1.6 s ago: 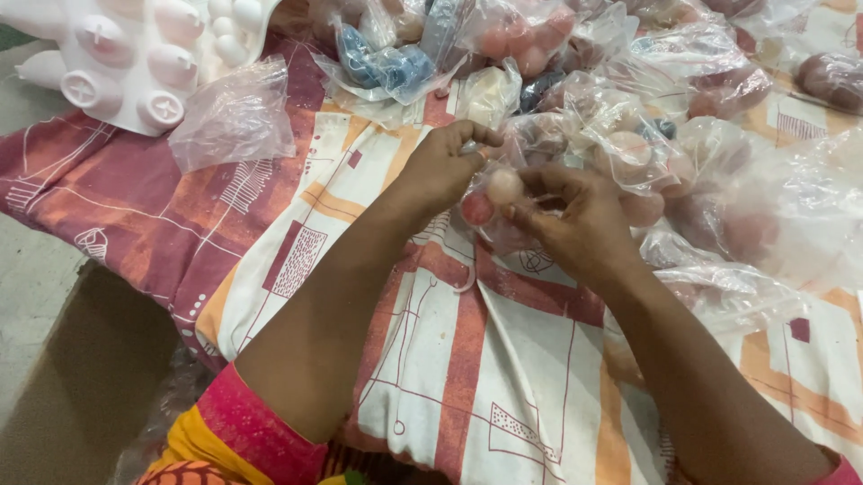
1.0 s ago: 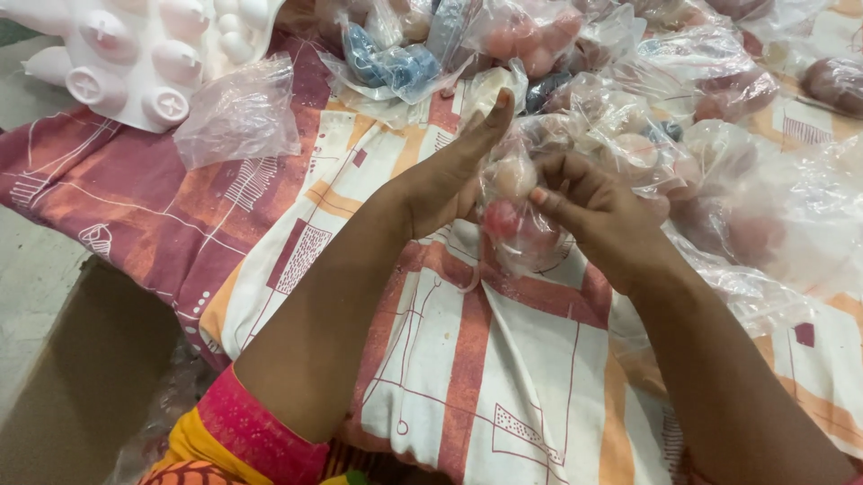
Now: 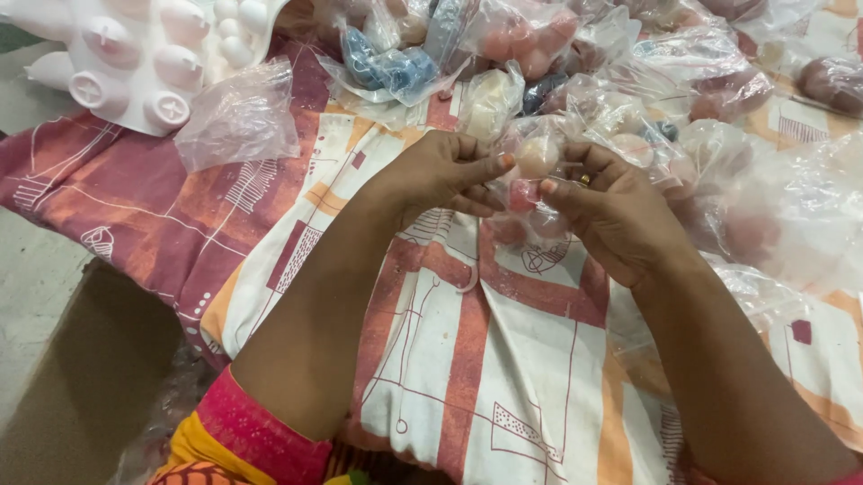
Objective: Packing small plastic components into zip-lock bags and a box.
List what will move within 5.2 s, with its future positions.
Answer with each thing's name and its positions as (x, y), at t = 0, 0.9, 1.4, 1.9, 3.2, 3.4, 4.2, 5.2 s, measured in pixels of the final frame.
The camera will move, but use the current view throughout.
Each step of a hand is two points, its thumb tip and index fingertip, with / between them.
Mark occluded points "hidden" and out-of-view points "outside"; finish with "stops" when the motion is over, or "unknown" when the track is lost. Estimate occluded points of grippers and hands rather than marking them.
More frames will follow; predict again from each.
zip bag of red, white and pink pieces: (531, 181) (515, 184) (495, 189) (36, 360) (179, 342) hidden hidden hidden
zip bag of peach-pink pieces: hidden hidden hidden hidden hidden hidden (514, 204) (501, 219)
left hand: (508, 156)/(505, 168) (533, 194)/(502, 132) (497, 190)/(478, 148) (3, 388)/outside (179, 335)/(175, 324) (35, 337)/(37, 318) (520, 204)/(502, 182) (505, 212)/(513, 198)
right hand: (550, 185)/(546, 153) (526, 198)/(542, 167) (517, 206)/(523, 171) (134, 364)/(151, 291) (71, 381)/(68, 347) outside (534, 196)/(526, 180) (521, 177)/(533, 176)

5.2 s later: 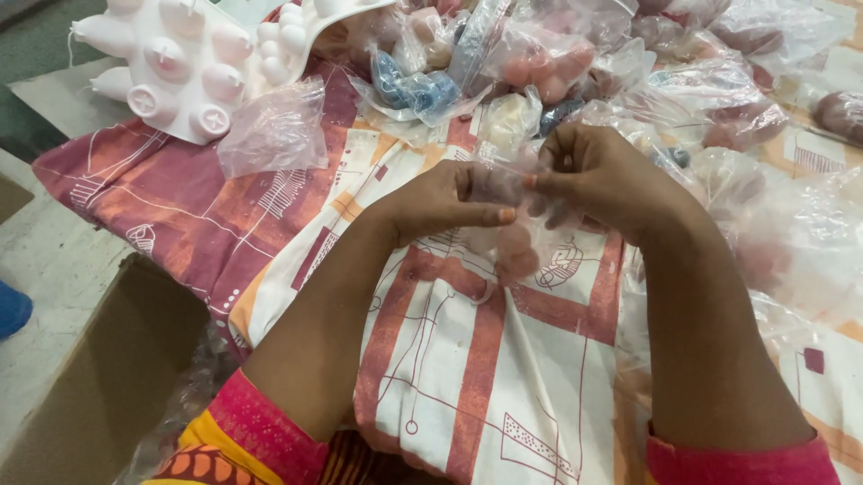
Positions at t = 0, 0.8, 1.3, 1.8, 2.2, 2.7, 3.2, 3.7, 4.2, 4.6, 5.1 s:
zip bag of peach-pink pieces: (507, 222) (504, 158) (496, 173) (487, 179) (487, 181) (491, 180) (488, 175) (485, 173) (496, 166) (496, 156) (481, 186)
left hand: (510, 215)/(519, 204) (463, 136)/(470, 134) (467, 137)/(470, 138) (473, 146)/(474, 145) (478, 152)/(479, 146) (472, 145)/(473, 142) (454, 131)/(450, 132) (460, 135)/(456, 134) (473, 152)/(473, 145) (457, 135)/(431, 123) (461, 154)/(453, 149)
right hand: (526, 183)/(538, 183) (537, 142)/(532, 145) (527, 145)/(532, 151) (517, 158)/(526, 163) (512, 161)/(517, 159) (526, 156)/(539, 165) (526, 155)/(544, 165) (527, 154)/(544, 162) (526, 159)/(528, 165) (535, 144)/(559, 139) (510, 194)/(509, 171)

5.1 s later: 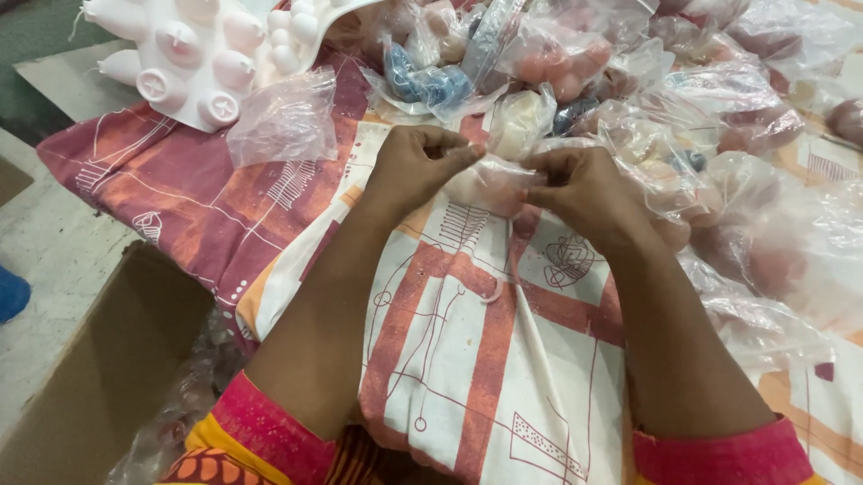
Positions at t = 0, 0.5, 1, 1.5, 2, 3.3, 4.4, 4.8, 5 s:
zip bag of peach-pink pieces: (494, 183) (498, 172) (492, 142) (164, 247) (253, 334) hidden hidden hidden hidden
zip bag of cream pieces: (519, 121) (519, 121) (519, 121) (519, 121) (519, 121) (519, 121) (600, 147) (613, 204) (616, 207)
left hand: (475, 150)/(466, 145) (480, 133)/(474, 148) (480, 152)/(454, 103) (125, 280)/(142, 222) (237, 338)/(238, 332) (148, 332)/(152, 316) (562, 137)/(557, 139) (549, 107)/(574, 145) (572, 167)/(569, 152)
right hand: (524, 192)/(523, 168) (541, 146)/(525, 162) (501, 175)/(519, 138) (189, 288)/(205, 219) (171, 353)/(188, 300) (144, 358)/(157, 329) (675, 166)/(699, 137) (679, 163)/(679, 165) (681, 164)/(681, 163)

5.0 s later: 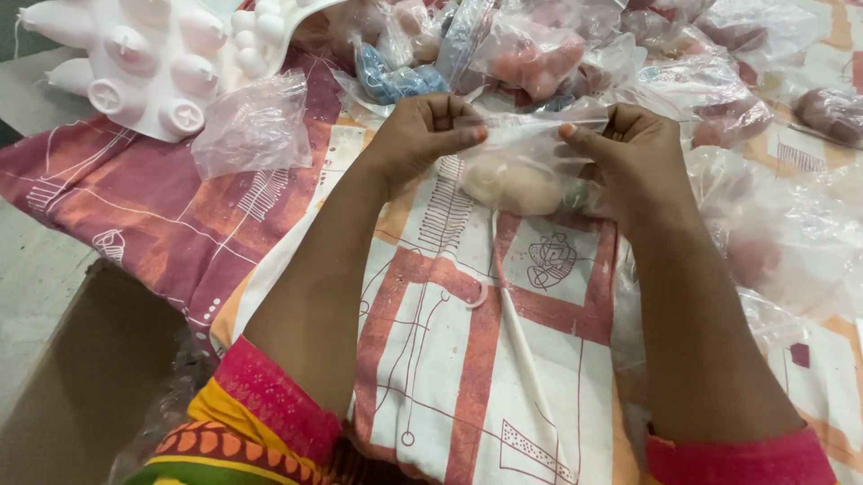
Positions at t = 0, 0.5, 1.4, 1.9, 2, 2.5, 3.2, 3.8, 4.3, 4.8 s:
zip bag of cream pieces: (520, 168) (525, 169) (515, 173) (505, 162) (500, 157) (503, 138) (480, 183) (474, 147) (464, 198) (459, 215)
left hand: (479, 134)/(480, 122) (487, 121)/(490, 115) (484, 110)/(486, 107) (473, 101)/(476, 96) (471, 102)/(475, 95) (466, 115)/(469, 120) (446, 179)/(443, 175) (447, 144)/(449, 127) (441, 193)/(430, 188) (420, 223)/(416, 197)
right hand: (569, 127)/(571, 126) (593, 105)/(583, 116) (558, 122)/(560, 125) (544, 140)/(548, 135) (545, 142)/(546, 144) (527, 161)/(524, 164) (509, 201)/(509, 190) (519, 154)/(515, 154) (495, 203)/(495, 205) (481, 205)/(494, 194)

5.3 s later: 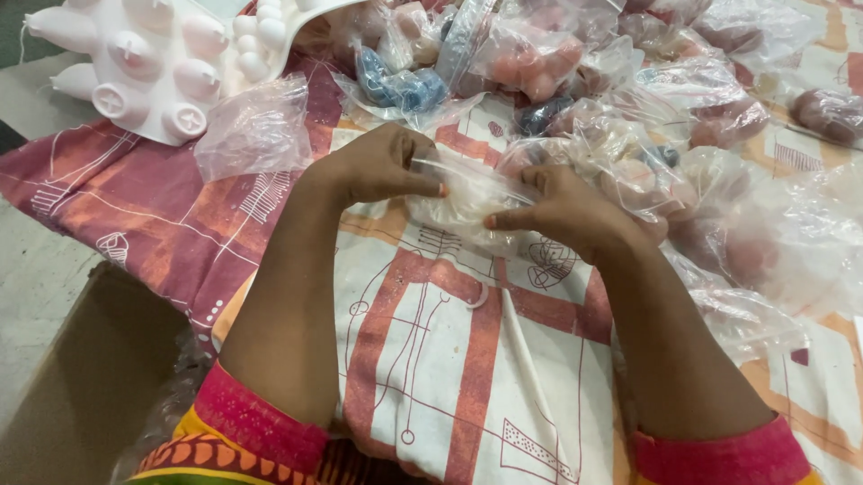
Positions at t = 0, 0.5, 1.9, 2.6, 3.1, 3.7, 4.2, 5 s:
zip bag of cream pieces: (467, 197) (464, 197) (223, 256) (233, 336) (234, 334) hidden hidden hidden
zip bag of tan pieces: (627, 175) (627, 175) hidden hidden hidden hidden (637, 141) (660, 133)
left hand: (439, 196)/(444, 181) (446, 221)/(471, 178) (175, 292)/(195, 237) (225, 348)/(208, 334) (237, 365)/(225, 339) (141, 307)/(140, 285) (583, 149)/(580, 115) (638, 107)/(639, 95)
right hand: (492, 226)/(509, 185) (500, 233)/(488, 206) (269, 268)/(287, 227) (151, 349)/(177, 313) (149, 355)/(157, 321) (152, 285)/(147, 269) (680, 124)/(688, 106) (745, 81)/(731, 74)

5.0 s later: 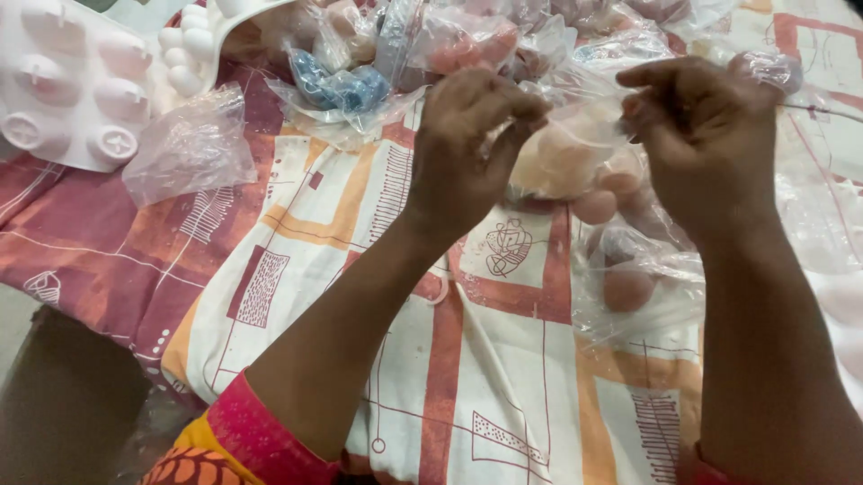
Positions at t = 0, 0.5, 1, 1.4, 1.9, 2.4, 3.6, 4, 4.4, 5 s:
zip bag of tan pieces: (564, 155) (487, 202) (485, 193) (482, 191) (481, 193) (477, 186) (483, 192) stops
left hand: (539, 128)/(538, 116) (490, 139)/(484, 141) (492, 152)/(487, 144) (493, 150)/(492, 143) (494, 152)/(495, 145) (484, 145)/(484, 140) (495, 158)/(495, 149) (487, 147)/(488, 141) (493, 154)/(495, 150) (487, 151)/(487, 149)
right hand: (639, 95)/(626, 87) (529, 181)/(526, 173) (525, 168)/(531, 167) (515, 170)/(521, 170) (516, 171)/(524, 174) (521, 170)/(527, 175) (509, 166)/(512, 167) stops

